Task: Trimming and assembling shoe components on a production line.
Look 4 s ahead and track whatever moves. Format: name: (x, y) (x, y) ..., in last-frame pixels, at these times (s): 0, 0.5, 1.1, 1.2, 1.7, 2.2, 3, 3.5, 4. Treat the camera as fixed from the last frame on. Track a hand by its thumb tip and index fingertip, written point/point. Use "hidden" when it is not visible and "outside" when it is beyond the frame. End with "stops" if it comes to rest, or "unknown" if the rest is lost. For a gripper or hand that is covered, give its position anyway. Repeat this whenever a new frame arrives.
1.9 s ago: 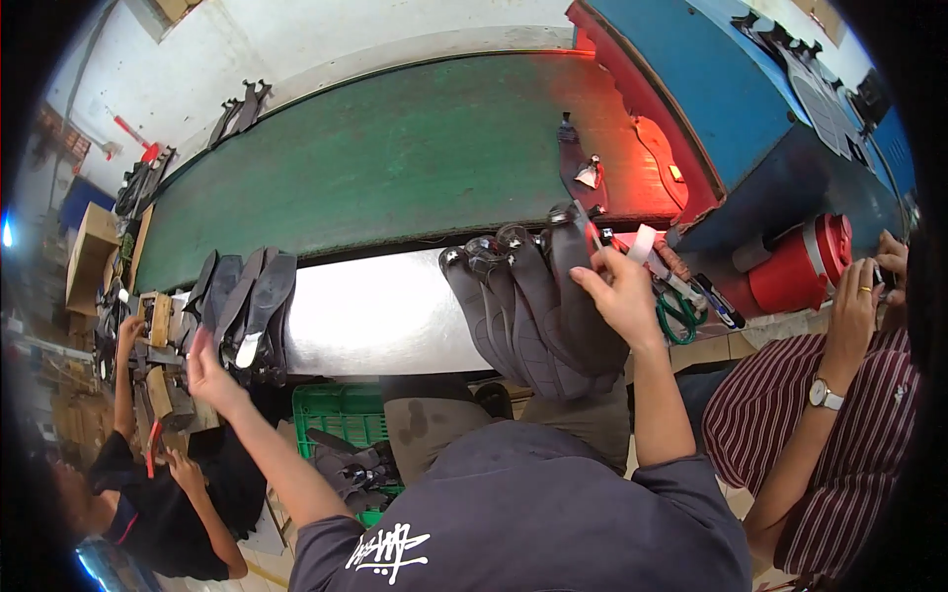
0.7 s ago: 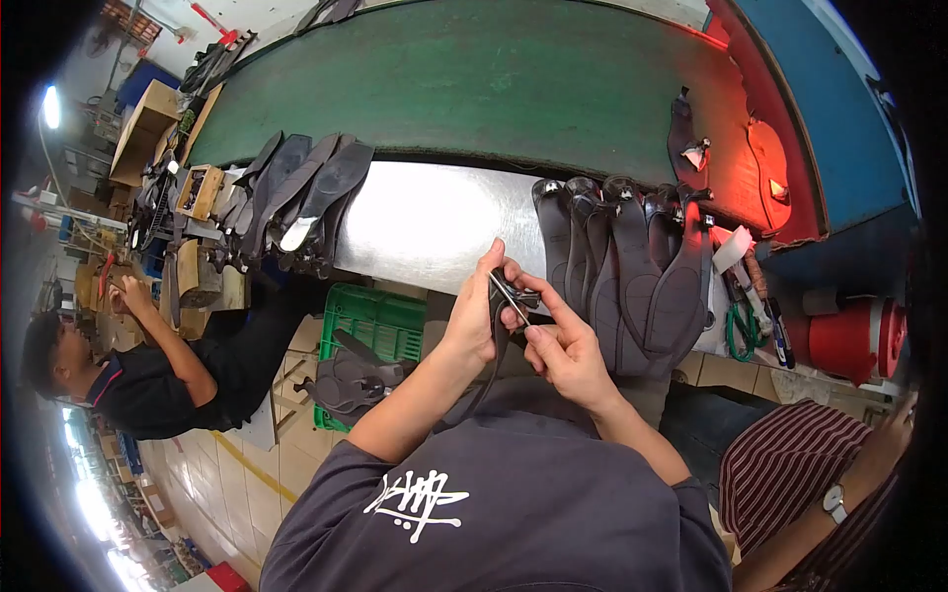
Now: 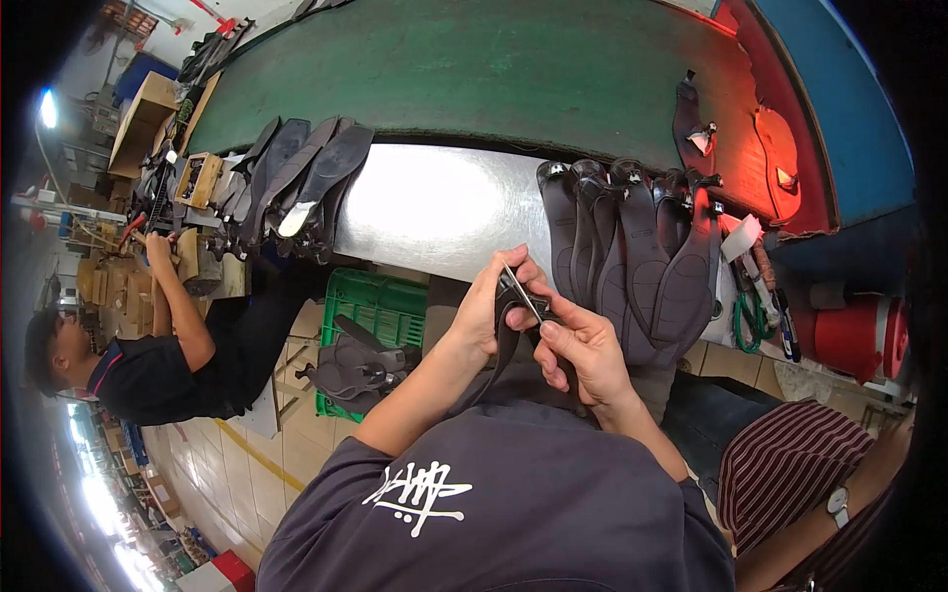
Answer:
thin metal trimming tool: (526, 297) (533, 313) (568, 281) (529, 291) (492, 323) (527, 256) (512, 290) (538, 251) (533, 265)
black heeled shoe sole: (507, 334) (500, 336) (479, 321) (494, 312) (494, 329) (444, 286) (561, 279) (583, 279) (569, 277)
left hand: (516, 244)/(517, 278) (536, 250)/(526, 288) (488, 230)/(487, 267) (487, 219)/(493, 257) (515, 234)/(502, 273) (352, 164)/(398, 212) (421, 198)/(496, 242) (444, 208)/(502, 253) (420, 192)/(481, 244)
right hand: (546, 324)/(531, 289) (557, 336)/(539, 297) (594, 320)/(568, 320) (551, 318)/(548, 314) (525, 340)/(542, 337) (509, 328)/(513, 284) (551, 324)/(545, 258) (553, 288)/(543, 267) (558, 295)/(557, 290)

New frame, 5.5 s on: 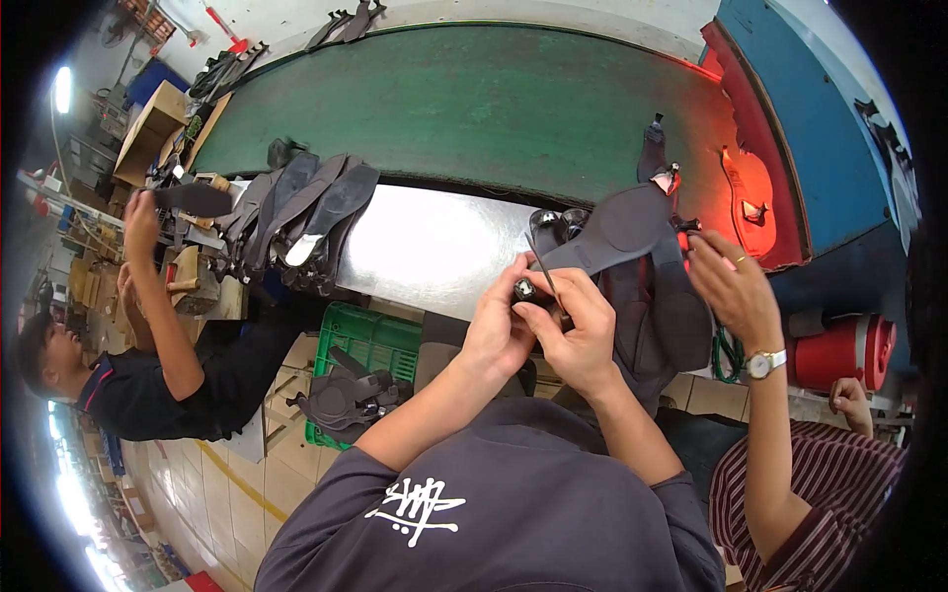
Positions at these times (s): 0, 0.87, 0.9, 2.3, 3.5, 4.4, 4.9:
thin metal trimming tool: (542, 269) (666, 245) (679, 236) (498, 332) (498, 328) (567, 249) (524, 252)
black heeled shoe sole: (592, 249) (345, 147) (325, 150) (290, 185) stops
black heeled shoe sole: hidden hidden hidden (561, 332) (563, 332) (524, 278) (514, 335)
left hand: (511, 258)/(533, 263) (316, 190)/(335, 185) (289, 182)/(306, 177) (470, 267)/(478, 299) (465, 255)/(481, 305) (502, 240)/(548, 233) (503, 233)/(549, 261)
right hand: (526, 308)/(534, 272) (642, 269)/(657, 231) (667, 260)/(684, 224) (528, 357)/(523, 309) (523, 353)/(526, 350) (526, 306)/(528, 254) (511, 304)/(507, 253)

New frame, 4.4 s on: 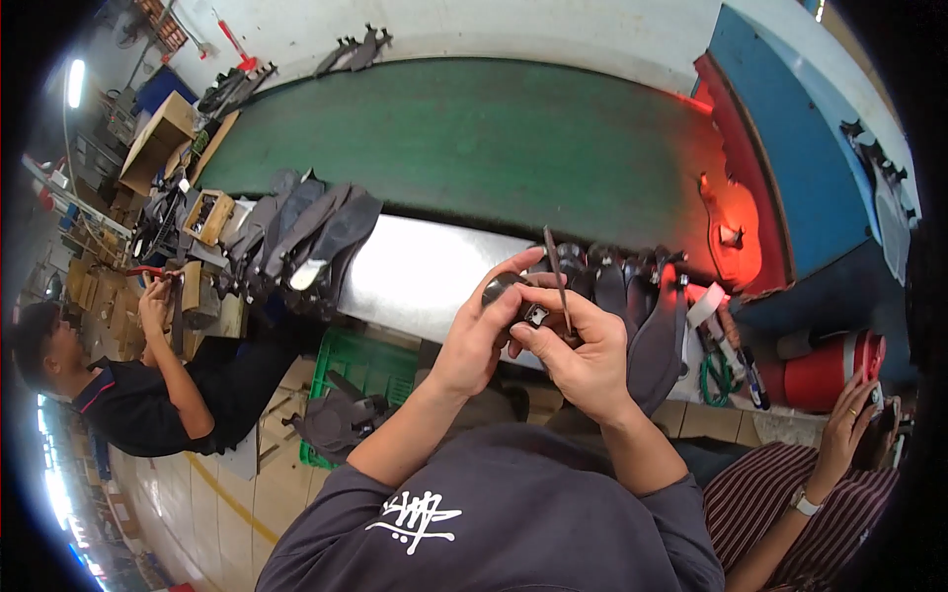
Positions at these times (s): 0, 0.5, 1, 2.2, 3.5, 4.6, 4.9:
thin metal trimming tool: (558, 281) (519, 285) (552, 284) (513, 344) (680, 293) (675, 331) (607, 319)
black heeled shoe sole: (518, 308) (509, 361) (483, 354) (494, 373) (331, 207) (311, 212) (299, 220)
black heeled shoe sole: hidden hidden hidden hidden (657, 335) (622, 340) (565, 341)
left hand: (499, 273)/(542, 266) (500, 266)/(542, 292) (461, 256)/(503, 293) (463, 286)/(500, 316) (299, 247)/(305, 237) (303, 217)/(294, 210) (267, 248)/(262, 237)
right hand: (520, 334)/(522, 286) (506, 332)/(503, 285) (545, 326)/(534, 285) (528, 361)/(526, 364) (655, 319)/(691, 291) (641, 351)/(642, 342) (594, 351)/(597, 339)

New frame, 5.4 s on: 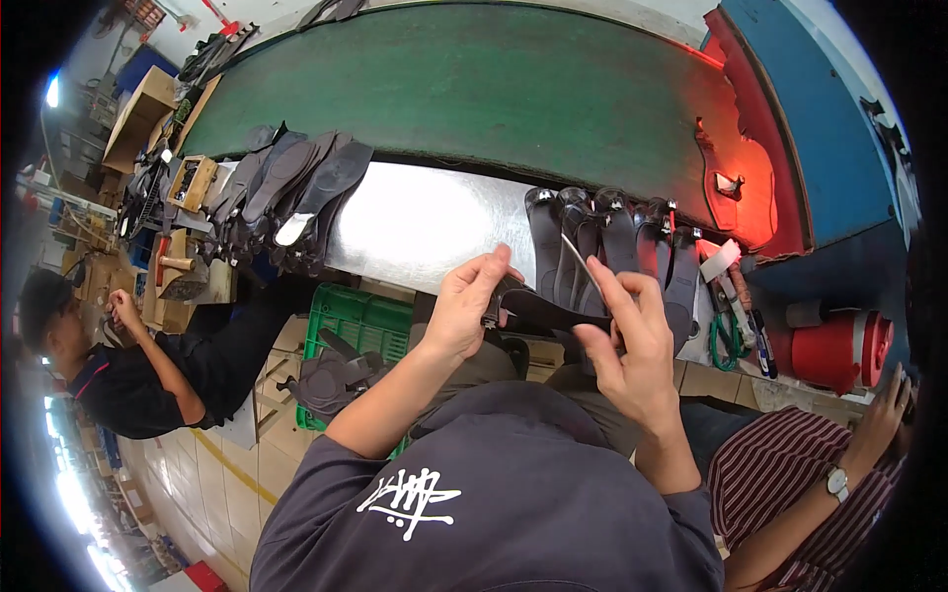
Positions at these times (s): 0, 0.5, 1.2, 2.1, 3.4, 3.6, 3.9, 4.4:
thin metal trimming tool: (582, 262) (519, 306) (517, 289) (574, 161) (581, 240) (558, 257) (507, 273) (488, 310)
black heeled shoe sole: (555, 315) (563, 317) (550, 292) (502, 231) (500, 322) (502, 317) (508, 317) (480, 311)
left hand: (505, 252)/(519, 282) (450, 245)/(492, 296) (409, 227)/(479, 272) (432, 180)/(508, 162) (501, 214)/(527, 252) (476, 206)/(514, 244) (460, 214)/(508, 250) (440, 188)/(484, 227)
right hand: (594, 319)/(594, 276) (541, 333)/(535, 298) (538, 313)/(545, 314) (513, 245)/(493, 198) (588, 281)/(557, 262) (569, 295)/(545, 292) (529, 300)/(533, 302) (525, 324)/(533, 320)

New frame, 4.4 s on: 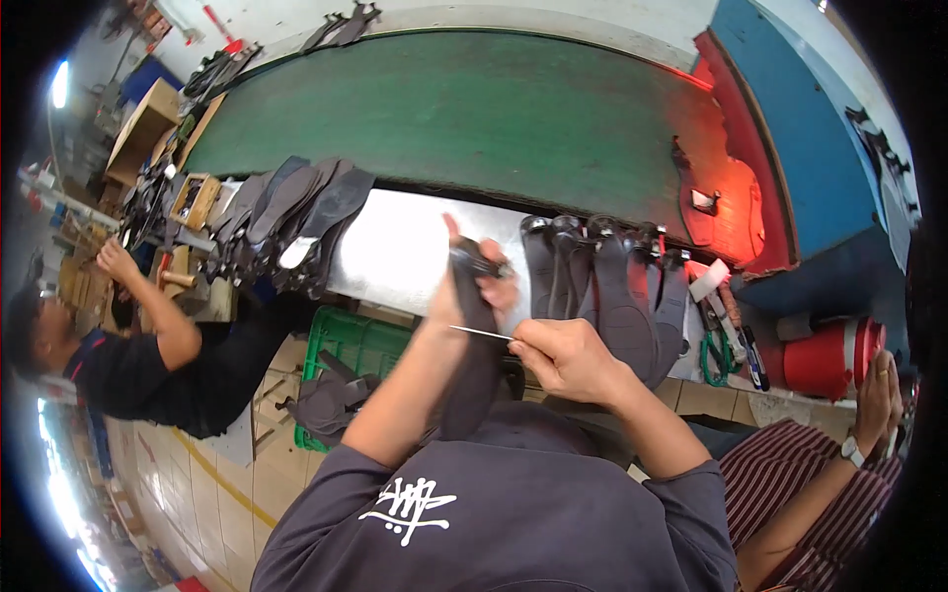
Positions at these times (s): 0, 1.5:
thin metal trimming tool: (484, 333) (511, 335)
black heeled shoe sole: (477, 334) (288, 195)
left hand: (440, 218)/(481, 255) (491, 262)/(508, 285)
right hand: (519, 345)/(527, 342) (542, 365)/(542, 309)

